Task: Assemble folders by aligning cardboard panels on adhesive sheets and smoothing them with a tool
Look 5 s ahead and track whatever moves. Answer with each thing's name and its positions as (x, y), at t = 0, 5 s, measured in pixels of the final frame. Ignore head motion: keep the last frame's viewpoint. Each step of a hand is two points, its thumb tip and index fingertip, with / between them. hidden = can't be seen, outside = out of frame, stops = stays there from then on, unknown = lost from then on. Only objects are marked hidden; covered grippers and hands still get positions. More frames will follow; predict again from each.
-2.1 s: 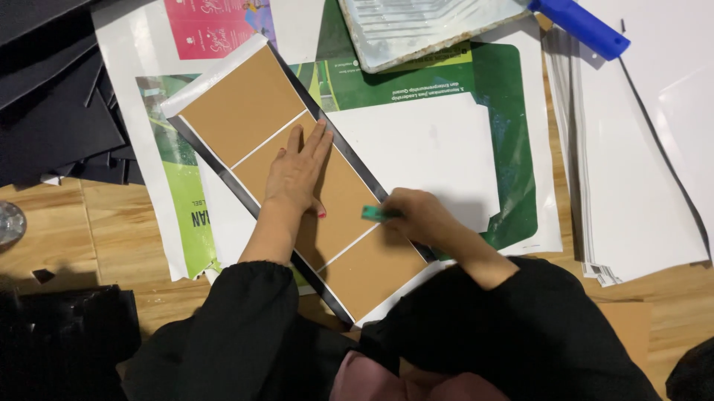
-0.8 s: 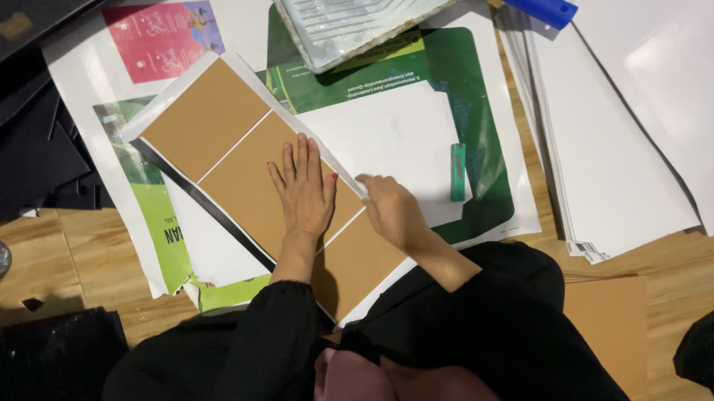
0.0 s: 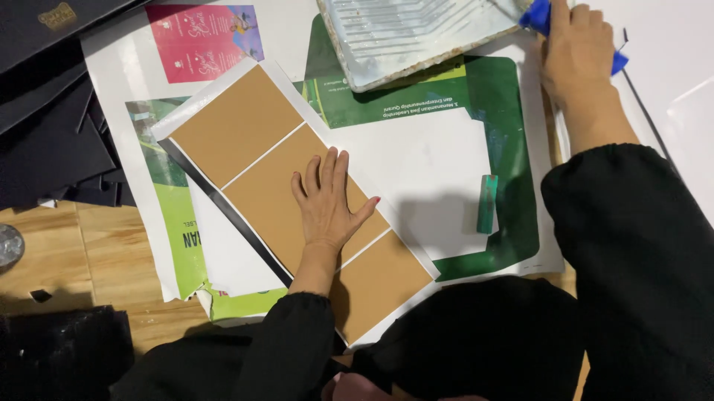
folder cover with brown cardboard panels: (296, 200) (320, 218)
left hand: (378, 197)/(343, 155) (358, 270)/(330, 194)

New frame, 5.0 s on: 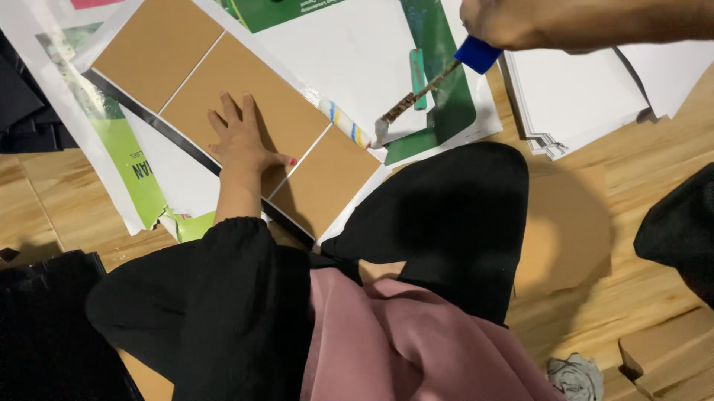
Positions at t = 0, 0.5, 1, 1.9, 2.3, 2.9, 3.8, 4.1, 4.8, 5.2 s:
folder cover with brown cardboard panels: (240, 120) (243, 114) (226, 126) (219, 121) (222, 117) (219, 122) stops
small green smoothing tool: (418, 79) (418, 79) (418, 79) (418, 79) (418, 79) (382, 83) (347, 169) (348, 179) (299, 137) (292, 94)
left hand: (291, 168)/(246, 97) (295, 166)/(240, 89) (260, 142)/(301, 77) (263, 156)/(276, 93) (264, 153)/(276, 95) (262, 151)/(272, 97) (260, 154)/(270, 99) (262, 153)/(268, 96) (261, 155)/(259, 95) (259, 153)/(255, 92)

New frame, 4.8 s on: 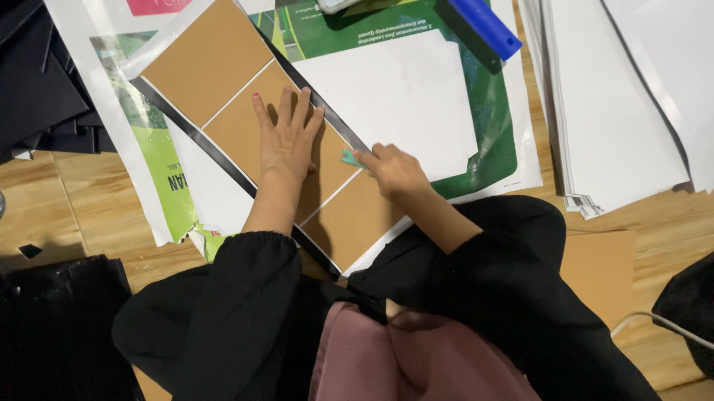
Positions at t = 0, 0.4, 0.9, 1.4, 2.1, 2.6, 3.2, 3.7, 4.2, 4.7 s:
small green smoothing tool: (358, 160) (360, 118) (364, 176) (395, 198) (303, 40) (277, 51) (291, 88) (272, 10) (224, 19) (225, 3)
left hand: (312, 170)/(319, 110) (310, 167)/(315, 107) (313, 149)/(317, 97) (307, 170)/(314, 103) (316, 168)/(304, 93) (309, 163)/(286, 60) (280, 140)/(266, 38) (279, 138)/(256, 33) (279, 138)/(232, 54) (279, 132)/(195, 44)
right hand: (370, 173)/(361, 158) (362, 136)/(356, 108) (366, 181)/(358, 164) (410, 207)/(396, 191) (304, 61)/(304, 38) (298, 64)/(282, 56) (305, 107)/(293, 87) (278, 27)/(269, 7) (247, 39)/(238, 25) (245, 13)/outside

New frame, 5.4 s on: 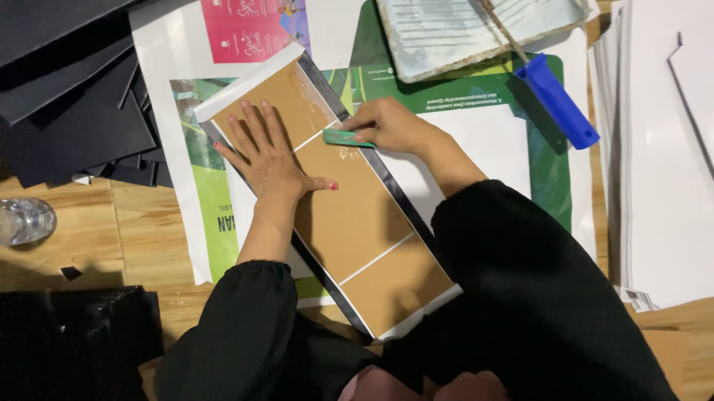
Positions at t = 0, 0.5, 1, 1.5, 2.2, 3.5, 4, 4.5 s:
small green smoothing tool: (349, 138) (442, 40) (480, 121) (373, 102) (330, 115) (373, 158) (322, 68) (339, 103)
left hand: (333, 192)/(264, 103) (335, 190)/(273, 100) (335, 190)/(265, 112) (330, 185)/(284, 152) (332, 184)/(283, 153) (357, 227)/(286, 148) stops
right hand: (353, 140)/(342, 129) (448, 61)/(455, 35) (487, 138)/(487, 115) (380, 121)/(380, 82) (350, 121)/(332, 109) (379, 167)/(372, 151) (336, 72)/(322, 56) (353, 98)/(346, 101)

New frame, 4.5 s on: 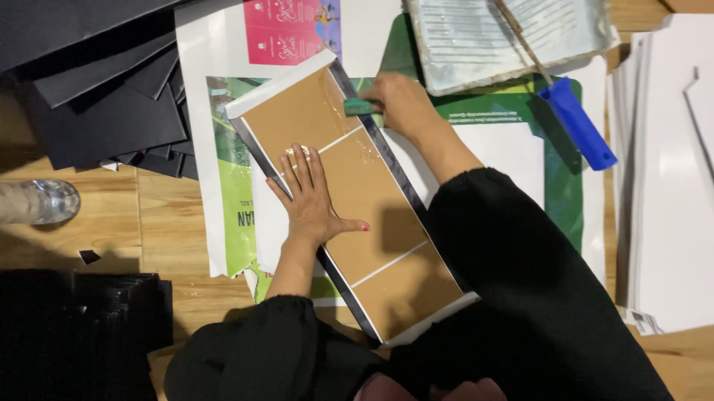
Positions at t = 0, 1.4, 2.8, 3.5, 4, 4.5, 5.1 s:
folder cover with brown cardboard panels: (349, 197) (362, 212) (355, 202) stops
small green smoothing tool: (364, 107) (497, 232) stops
black wiping cloth: hidden hidden hidden hidden hidden outside (458, 172)
left hand: (371, 230)/(309, 151) (395, 280)/(377, 246) (385, 263)/(385, 262) (368, 255)/(368, 249) (355, 257)/(364, 277) (384, 246)/(386, 237) (382, 193)/(353, 158)
right hand: (378, 103)/(370, 106) (527, 240)/(533, 228) outside outside outside (713, 289)/outside (452, 191)/(461, 177)

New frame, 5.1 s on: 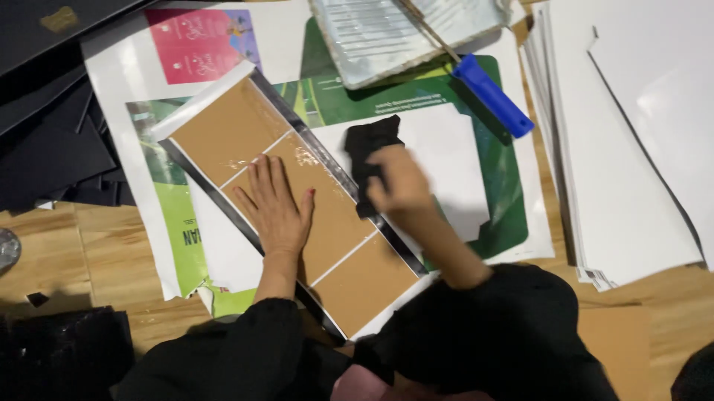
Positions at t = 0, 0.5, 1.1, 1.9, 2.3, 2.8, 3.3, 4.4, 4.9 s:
folder cover with brown cardboard panels: (295, 205) (291, 204) (293, 209) (293, 202) (291, 203) (290, 202) (292, 205) (292, 201) (301, 224)
black wiping cloth: (370, 156) (306, 107) (255, 51) (284, 98) (241, 74) (246, 99) (250, 116) (380, 203) (591, 271)
left hand: (311, 189)/(275, 159) (307, 183)/(275, 152) (308, 188)/(276, 154) (309, 185)/(272, 153) (311, 186)/(268, 154) (328, 207)/(262, 167) (327, 207)/(267, 170) (318, 197)/(268, 158) (273, 217)/(232, 199)
right hand: (371, 176)/(375, 161) (282, 130)/(274, 95) (233, 78)/(218, 54) (296, 104)/(277, 90) (242, 87)/(221, 65) (244, 120)/(226, 102) (252, 126)/(230, 111) (363, 223)/(356, 216) (574, 259)/(579, 225)

